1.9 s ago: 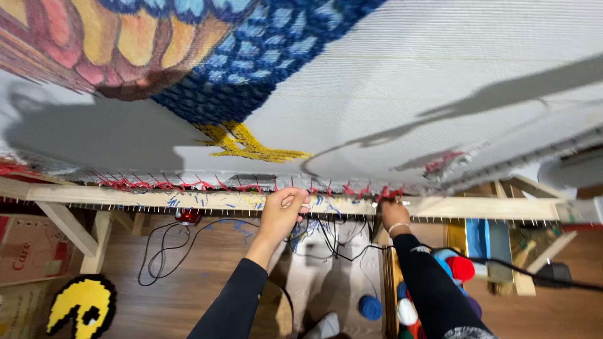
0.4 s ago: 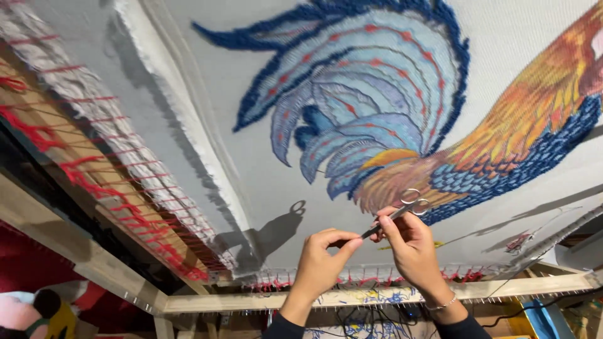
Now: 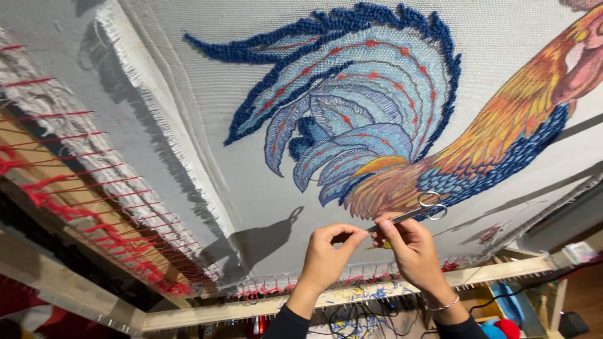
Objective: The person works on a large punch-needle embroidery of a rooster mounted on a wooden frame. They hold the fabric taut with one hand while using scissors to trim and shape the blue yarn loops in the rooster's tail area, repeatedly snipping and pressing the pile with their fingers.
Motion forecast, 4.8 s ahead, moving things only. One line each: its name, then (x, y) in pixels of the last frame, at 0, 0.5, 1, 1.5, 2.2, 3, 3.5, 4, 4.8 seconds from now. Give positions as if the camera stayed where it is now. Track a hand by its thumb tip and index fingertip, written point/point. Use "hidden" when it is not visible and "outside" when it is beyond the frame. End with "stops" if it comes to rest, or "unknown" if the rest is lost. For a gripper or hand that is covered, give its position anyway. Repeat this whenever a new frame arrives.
small metal scissors: (409, 216) (416, 196) (418, 187) (412, 198) (339, 201) (321, 202) (305, 194) (292, 194) (296, 186)
left hand: (364, 234)/(364, 236) (319, 221)/(317, 226) (299, 216)/(296, 214) (297, 200)/(289, 193) (289, 185)/(280, 162) (266, 180)/(256, 165) (257, 173)/(247, 157) (254, 173)/(244, 155) (247, 165)/(237, 151)
right hand: (386, 226)/(378, 224) (391, 199)/(384, 196) (386, 185)/(385, 178) (378, 190)/(379, 182) (312, 186)/(313, 179) (289, 186)/(291, 182) (275, 177)/(274, 172) (268, 172)/(264, 166) (269, 168)/(265, 165)

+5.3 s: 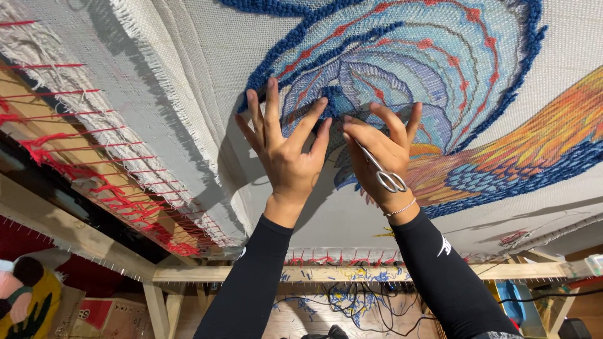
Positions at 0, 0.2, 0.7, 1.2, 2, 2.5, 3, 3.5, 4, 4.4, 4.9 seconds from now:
left hand: (327, 121)/(326, 103) (326, 122)/(321, 105) (319, 120)/(312, 103) (315, 120)/(307, 104) (308, 122)/(307, 108) (313, 121)/(305, 107) (312, 121)/(305, 108) (319, 121)/(313, 107) stops
right hand: (349, 131)/(348, 127) (349, 136)/(349, 131) (339, 132)/(339, 128) (335, 131)/(334, 126) (337, 132)/(337, 128) (332, 133)/(333, 128) (334, 133)/(333, 130) (335, 128)/(335, 124) (335, 128)/(335, 124) (342, 131)/(340, 127) (341, 130)/(340, 127)

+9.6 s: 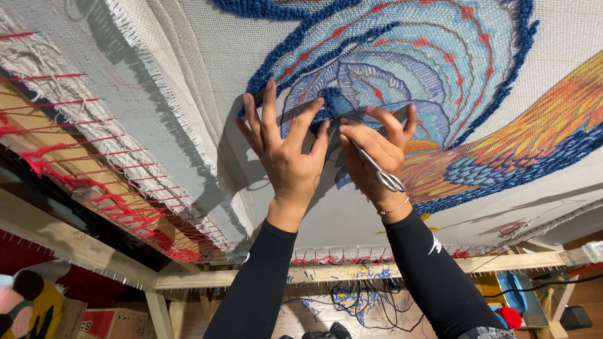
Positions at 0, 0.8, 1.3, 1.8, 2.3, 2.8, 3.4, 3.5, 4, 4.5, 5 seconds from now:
left hand: (327, 124)/(321, 105) (325, 122)/(319, 105) (326, 123)/(320, 105) (328, 127)/(319, 105) (323, 131)/(321, 105) (322, 128)/(315, 124) (318, 123)/(315, 123) (317, 124)/(314, 128) (317, 150)/(307, 154) (315, 127)/(305, 114) (314, 118)/(298, 98)
right hand: (343, 132)/(343, 129) (345, 135)/(346, 132) (346, 134)/(345, 132) (347, 135)/(346, 132) (338, 137)/(336, 132) (346, 140)/(345, 136) (346, 140)/(345, 136) (346, 140)/(347, 136) (343, 140)/(343, 134) (332, 133)/(331, 126) (335, 133)/(335, 129)

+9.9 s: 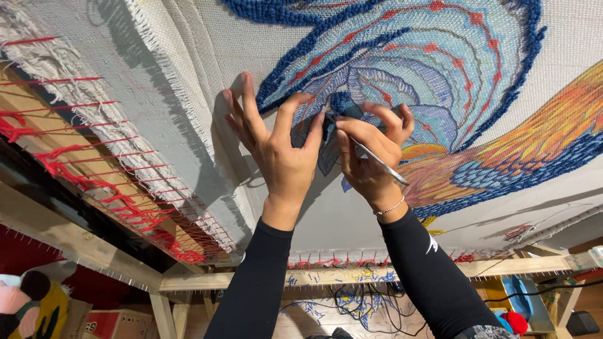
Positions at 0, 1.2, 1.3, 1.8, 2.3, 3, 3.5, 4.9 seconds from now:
small metal scissors: (372, 155) (374, 150) (370, 148) (370, 149) (373, 153) (374, 150) (384, 154) (390, 160)
left hand: (320, 115)/(307, 99) (320, 115)/(304, 101) (321, 115)/(305, 101) (320, 113)/(305, 102) (320, 114)/(305, 103) (323, 115)/(305, 103) (321, 115)/(306, 101) (335, 131)/(318, 98)
right hand: (339, 129)/(339, 124) (340, 128)/(340, 126) (339, 127)/(339, 125) (339, 128)/(338, 126) (343, 130)/(343, 128) (342, 127)/(343, 126) (350, 131)/(350, 129) (356, 135)/(356, 131)

